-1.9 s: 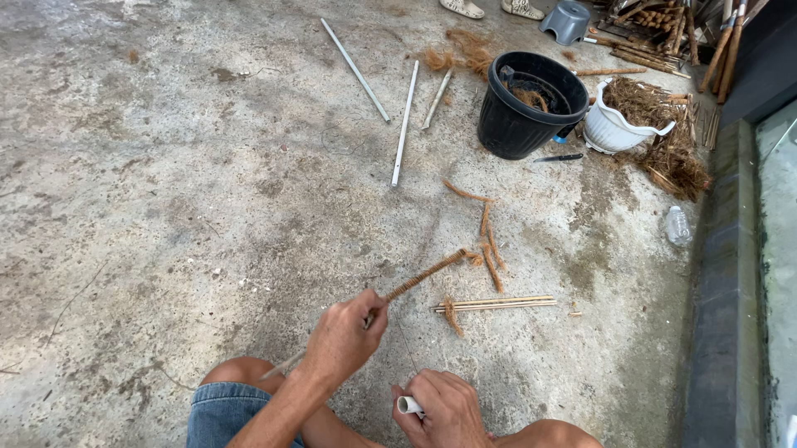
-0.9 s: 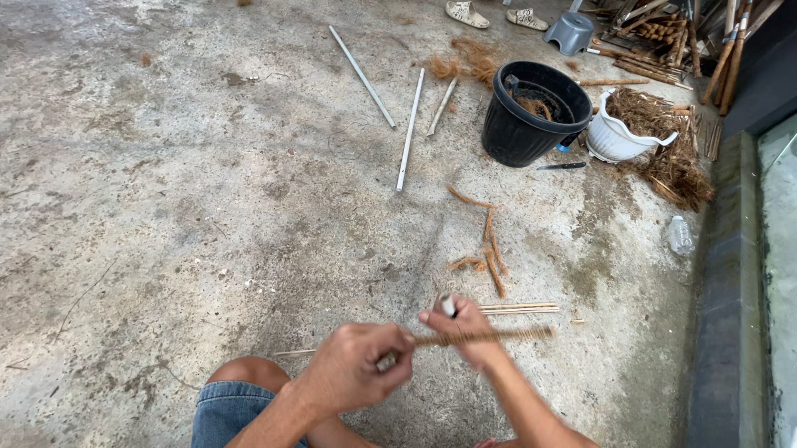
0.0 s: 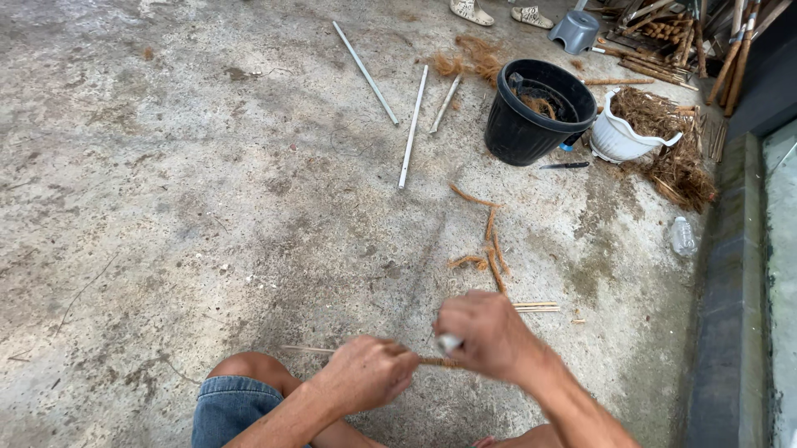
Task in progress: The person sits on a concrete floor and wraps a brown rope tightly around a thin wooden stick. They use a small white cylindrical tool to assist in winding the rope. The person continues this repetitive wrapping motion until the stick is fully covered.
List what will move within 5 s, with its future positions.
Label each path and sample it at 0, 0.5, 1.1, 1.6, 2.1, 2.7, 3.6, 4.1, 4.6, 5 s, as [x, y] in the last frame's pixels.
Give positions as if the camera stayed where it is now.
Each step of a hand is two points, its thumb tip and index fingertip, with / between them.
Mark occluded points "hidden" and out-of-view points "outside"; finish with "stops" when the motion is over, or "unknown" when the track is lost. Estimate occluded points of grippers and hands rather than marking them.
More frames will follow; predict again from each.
fiber-wrapped wooden stick: [421, 360] [408, 329] [413, 341] [412, 323] [413, 313] [452, 315] [450, 321] [441, 319] [443, 325] [535, 302]
small white tube tool: [448, 343] [444, 337] [415, 386] [462, 328] [461, 317] [482, 325] [470, 335] [461, 335] [464, 335] [563, 315]
left hand: [406, 363]/[401, 371] [399, 342]/[393, 347] [392, 342]/[401, 344] [402, 335]/[399, 342] [408, 323]/[406, 326] [448, 343]/[441, 326] [416, 330]/[408, 337] [419, 345]/[425, 351] [428, 345]/[434, 343] [451, 316]/[452, 313]
right hand: [432, 327]/[449, 337] [421, 337]/[437, 351] [406, 375]/[425, 381] [436, 329]/[455, 337] [426, 314]/[429, 299] [454, 318]/[454, 324] [447, 324]/[444, 333] [443, 323]/[434, 327] [442, 331]/[435, 333] [530, 308]/[526, 315]

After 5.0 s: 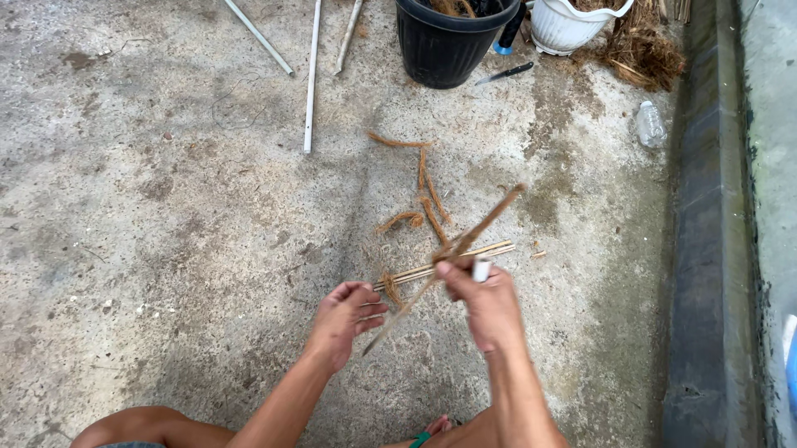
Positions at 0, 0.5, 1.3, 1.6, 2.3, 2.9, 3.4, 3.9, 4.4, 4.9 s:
fiber-wrapped wooden stick: [446, 263] [479, 256] [454, 284] [446, 288] [442, 289] [430, 294] [431, 300] [435, 298] [443, 291] [448, 287]
small white tube tool: [481, 270] [512, 267] [488, 295] [480, 300] [476, 302] [476, 300] [474, 301] [474, 304] [480, 300] [483, 300]
short strand of brown fiber rope: [392, 290] [402, 293] [434, 310] [431, 311] [427, 303] [421, 301] [416, 314] stops
left hand: [368, 293]/[373, 288] [387, 290]/[393, 292] [423, 330]/[420, 328] [422, 324]/[411, 329] [419, 317]/[414, 325] [411, 317]/[406, 327] [409, 324]/[409, 326] [411, 328]/[402, 300] [408, 330]/[404, 304] [393, 330]/[398, 300]
right hand: [439, 272]/[439, 279] [479, 261]/[479, 265] [458, 290]/[464, 294] [449, 297]/[452, 299] [443, 297]/[445, 300] [453, 297]/[443, 302] [429, 305]/[439, 299] [429, 304]/[438, 297] [439, 300]/[449, 290] [440, 298]/[450, 292]

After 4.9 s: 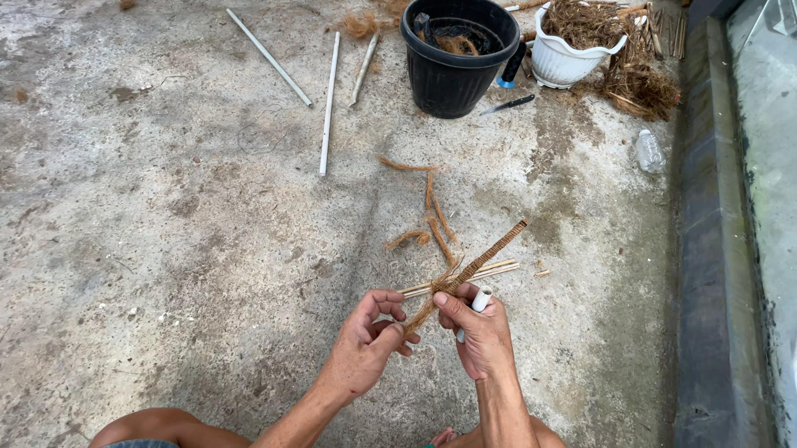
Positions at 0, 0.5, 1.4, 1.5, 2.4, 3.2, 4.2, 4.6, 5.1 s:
fiber-wrapped wooden stick: [448, 289] [448, 291] [430, 294] [435, 297] [451, 292] [414, 300] [414, 299] [413, 304] [411, 311]
small white tube tool: [481, 301] [479, 304] [482, 309] [480, 310] [488, 308] [480, 316] [447, 335] [484, 330] [442, 349]
short strand of brown fiber rope: [420, 317] [438, 289] [423, 303] [428, 307] [439, 303] [419, 302] [413, 310] [416, 312] [409, 321]
left hand: [398, 327]/[403, 301] [427, 326]/[431, 294] [413, 318]/[419, 308] [417, 322]/[425, 316] [423, 327]/[434, 310] [403, 312]/[408, 307] [400, 315]/[404, 303] [399, 315]/[404, 312] [395, 321]/[400, 318]
right hand: [442, 298]/[450, 294] [442, 297]/[452, 300] [443, 305]/[445, 286] [445, 303]/[438, 285] [453, 296]/[444, 291] [441, 309]/[442, 293] [415, 327]/[419, 326] [446, 325]/[446, 320] [413, 336]/[417, 321]

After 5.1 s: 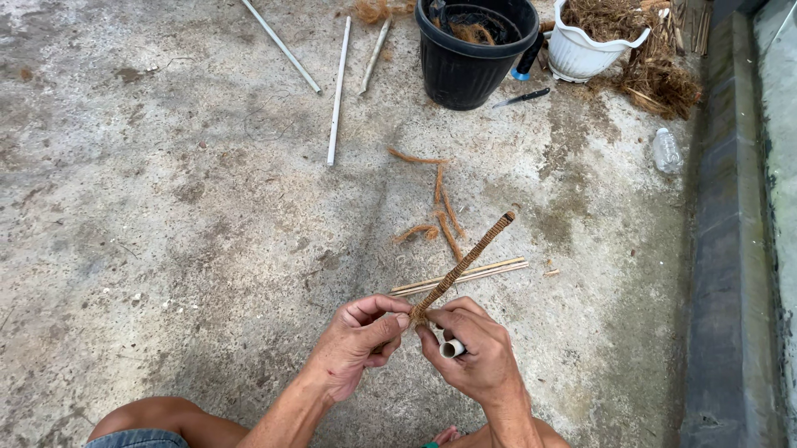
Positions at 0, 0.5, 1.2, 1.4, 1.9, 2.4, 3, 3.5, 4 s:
small white tube tool: [452, 348] [465, 331] [471, 326] [471, 329] [472, 331] [474, 329] [474, 334] stops
short strand of brown fiber rope: [418, 319] [415, 327] [414, 332] [414, 336] [421, 336] [402, 347] [396, 364] [413, 339] [414, 340]
left hand: [404, 318]/[410, 314] [408, 322]/[410, 316] [408, 324]/[411, 319] [411, 331]/[413, 326] [416, 338]/[413, 333] [392, 308]/[406, 307] [409, 331]/[408, 337] [408, 344]/[410, 338] [407, 347]/[414, 347]
right hand: [422, 334]/[427, 318] [428, 331]/[421, 328] [431, 328]/[426, 324] [428, 330]/[426, 329] [430, 327]/[428, 327] [435, 319]/[432, 327] [433, 326]/[431, 337] [431, 322]/[430, 333] [428, 325]/[426, 332]

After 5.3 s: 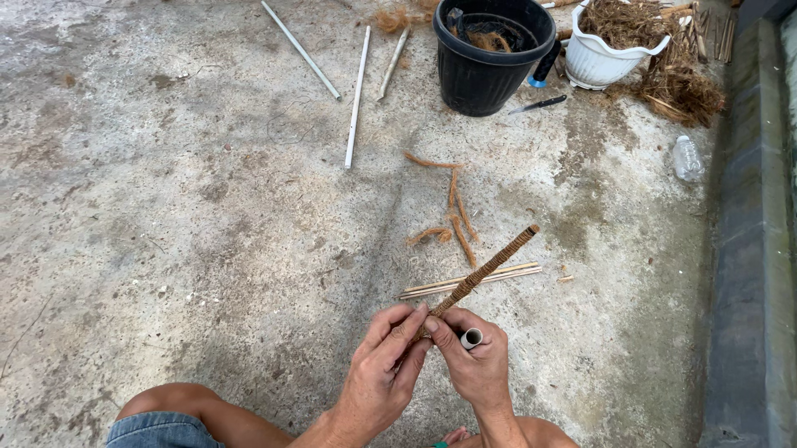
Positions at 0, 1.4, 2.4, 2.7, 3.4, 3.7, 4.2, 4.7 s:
fiber-wrapped wooden stick: [438, 314] [434, 319] [425, 323] [415, 324] [418, 342] [420, 349] stops
small white tube tool: [472, 339] [474, 344] [465, 346] [460, 354] [461, 344] [458, 347] [455, 350] [459, 342]
left hand: [427, 347]/[426, 308] [402, 348]/[425, 326] [411, 344]/[423, 327] [403, 336]/[415, 322] [404, 347]/[408, 354] [401, 354]/[404, 359] [401, 360]/[401, 367] [399, 359]/[420, 356]
right hand: [430, 324]/[430, 329] [433, 333]/[430, 332] [423, 341]/[423, 332] [420, 341]/[415, 331] [419, 354]/[419, 349] [419, 364]/[412, 336] [412, 370]/[408, 357] [417, 359]/[415, 351]

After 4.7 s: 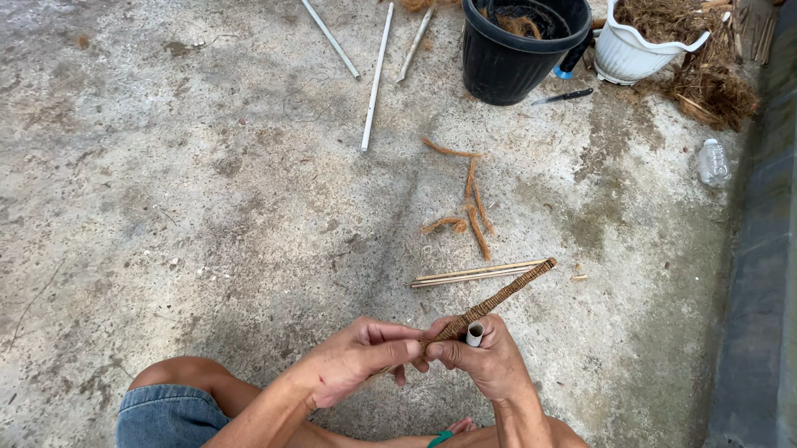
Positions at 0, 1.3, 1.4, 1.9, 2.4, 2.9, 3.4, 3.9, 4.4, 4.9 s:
fiber-wrapped wooden stick: [437, 340] [438, 329] [439, 329] [434, 336] [424, 335] [392, 298] [374, 266] [384, 299] [362, 303] [359, 277]
small white tube tool: [474, 335] [469, 329] [466, 332] [462, 337] [458, 336] [455, 348] [393, 378] [427, 283] [392, 351] [358, 398]
left hand: [415, 348]/[435, 346] [424, 352]/[424, 310] [416, 332]/[420, 299] [413, 339]/[422, 355] [408, 348]/[422, 350] [384, 313]/[393, 312] [356, 277]/[371, 272] [360, 315]/[371, 294] [335, 314]/[353, 299] [334, 291]/[347, 279]
right hand: [431, 349]/[429, 341] [429, 339]/[427, 329] [426, 341]/[424, 335] [422, 346]/[419, 339] [415, 349]/[414, 342] [412, 344]/[433, 351] [384, 342]/[405, 358] [391, 270]/[424, 279] [386, 309]/[401, 334] [349, 375]/[366, 392]

